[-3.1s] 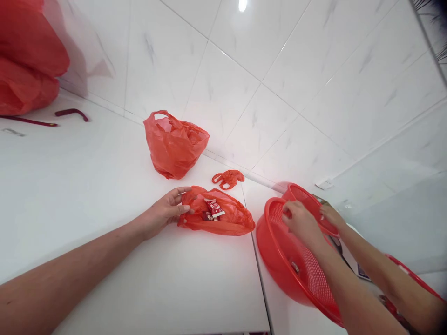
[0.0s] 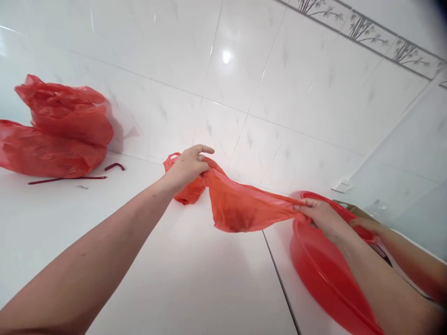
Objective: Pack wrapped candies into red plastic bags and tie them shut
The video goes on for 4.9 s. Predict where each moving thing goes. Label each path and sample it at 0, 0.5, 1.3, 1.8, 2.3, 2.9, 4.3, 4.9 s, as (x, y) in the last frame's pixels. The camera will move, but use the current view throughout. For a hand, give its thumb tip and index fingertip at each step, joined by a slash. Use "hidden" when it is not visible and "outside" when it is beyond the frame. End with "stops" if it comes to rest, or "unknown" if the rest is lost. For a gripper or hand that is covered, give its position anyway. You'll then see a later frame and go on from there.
red plastic bag: (241, 206) (239, 223) (232, 234) (229, 243) (229, 253) (230, 249) (239, 234) (230, 248)
left hand: (209, 171)/(214, 154) (220, 163)/(219, 144) (225, 209)/(226, 208) (216, 216)/(215, 222) (227, 233)/(227, 216) (222, 219)/(219, 226) (216, 220)/(213, 225) (225, 257)/(229, 219)
right hand: (294, 205)/(298, 210) (307, 211)/(297, 206) (253, 214)/(247, 211) (235, 225)/(229, 215) (232, 220)/(230, 231) (242, 221)/(238, 229) (255, 225)/(257, 222) (232, 226)/(224, 227)

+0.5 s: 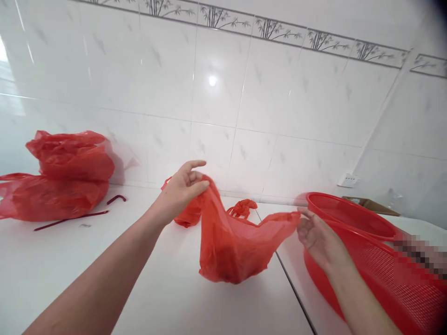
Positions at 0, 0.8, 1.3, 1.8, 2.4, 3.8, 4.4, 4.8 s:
red plastic bag: (234, 244) (234, 255) (232, 265) (234, 278) (234, 272) (244, 253) (236, 270) (190, 256)
left hand: (207, 185)/(205, 166) (224, 227)/(226, 226) (218, 236)/(218, 243) (231, 253)/(229, 234) (224, 238)/(222, 246) (218, 241)/(215, 247) (233, 282)/(232, 237) (176, 257)/(187, 245)
right hand: (307, 218)/(297, 213) (255, 229)/(249, 226) (237, 244)/(231, 233) (234, 239)/(235, 251) (245, 237)/(242, 248) (262, 240)/(263, 236) (235, 245)/(229, 247) (241, 236)/(239, 236)

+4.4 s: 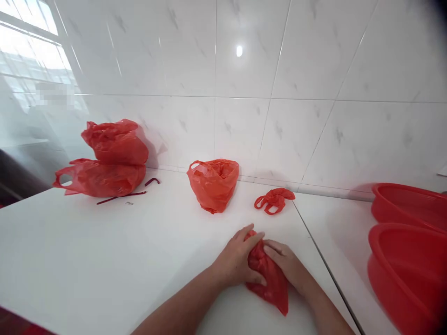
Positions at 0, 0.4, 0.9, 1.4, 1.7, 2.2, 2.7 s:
red plastic bag: (267, 274) (213, 247) (148, 212) (139, 217) stops
red plastic bag: (275, 199) (275, 199) (275, 199) (275, 199) (243, 221) (256, 218) (257, 220)
left hand: (264, 284)/(262, 232) (200, 245)/(211, 233) (161, 215)/(143, 204) (200, 238)/(203, 225) (233, 243)/(236, 220) (221, 228)/(228, 228) (253, 247)/(256, 256)
right hand: (267, 242)/(258, 242) (273, 231)/(270, 230) (260, 226)/(266, 210) (263, 221)/(268, 210) (249, 245)/(252, 250) (290, 234)/(287, 236) (262, 238)/(257, 220)

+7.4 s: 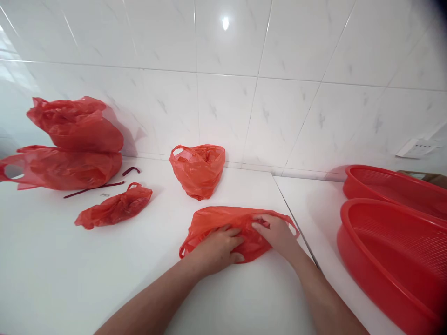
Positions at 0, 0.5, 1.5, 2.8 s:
red plastic bag: (236, 233) (239, 237) (237, 229) (246, 228)
left hand: (243, 257)/(250, 251) (212, 214)/(215, 214) (217, 208)/(214, 213) (241, 239)/(242, 209)
right hand: (255, 222)/(253, 220) (252, 237)/(251, 223) (299, 207)/(303, 229) (247, 224)/(252, 202)

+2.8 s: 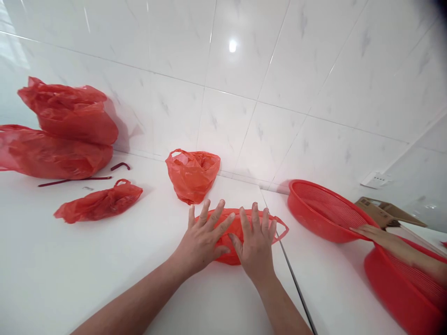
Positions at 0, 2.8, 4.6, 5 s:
red plastic bag: (234, 234) (222, 233) (222, 224) (222, 225)
handful of wrapped candies: hidden (319, 281) (220, 225) (220, 225)
handful of wrapped candies: hidden hidden (334, 294) (274, 238)
left hand: (228, 244)/(233, 216) (201, 212)/(199, 211) (193, 206)/(194, 210) (194, 207)/(194, 210)
right hand: (236, 231)/(242, 211) (318, 284)/(319, 286) (333, 298)/(331, 295) (274, 243)/(262, 237)

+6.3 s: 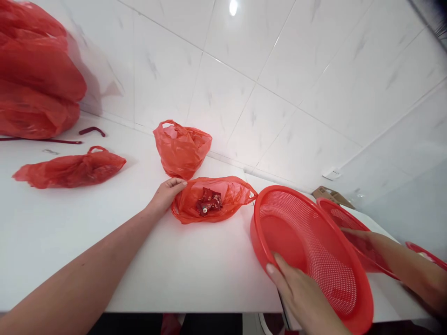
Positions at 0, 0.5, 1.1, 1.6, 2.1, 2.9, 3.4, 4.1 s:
red plastic bag: (212, 199) (211, 199) (212, 200) (212, 201) (212, 200) (228, 183) (215, 195) (226, 198)
red plastic colander: (311, 259) (326, 245) stops
couple of wrapped candies: (262, 237) (272, 226) (286, 211) (214, 199) (214, 199) hidden hidden hidden
left hand: (188, 184)/(187, 186) (187, 183)/(187, 186) (187, 182)/(186, 186) (186, 182)/(184, 187) (186, 183)/(185, 185) (204, 125)/(194, 110) (178, 173)/(164, 151) (204, 178)/(203, 178)
right hand: (271, 266)/(268, 254) (270, 240)/(261, 230) (284, 215)/(280, 211) (223, 204)/(219, 188) (249, 200)/(257, 195) (284, 173)/(284, 171) (256, 200)/(267, 190) (252, 192)/(247, 186)

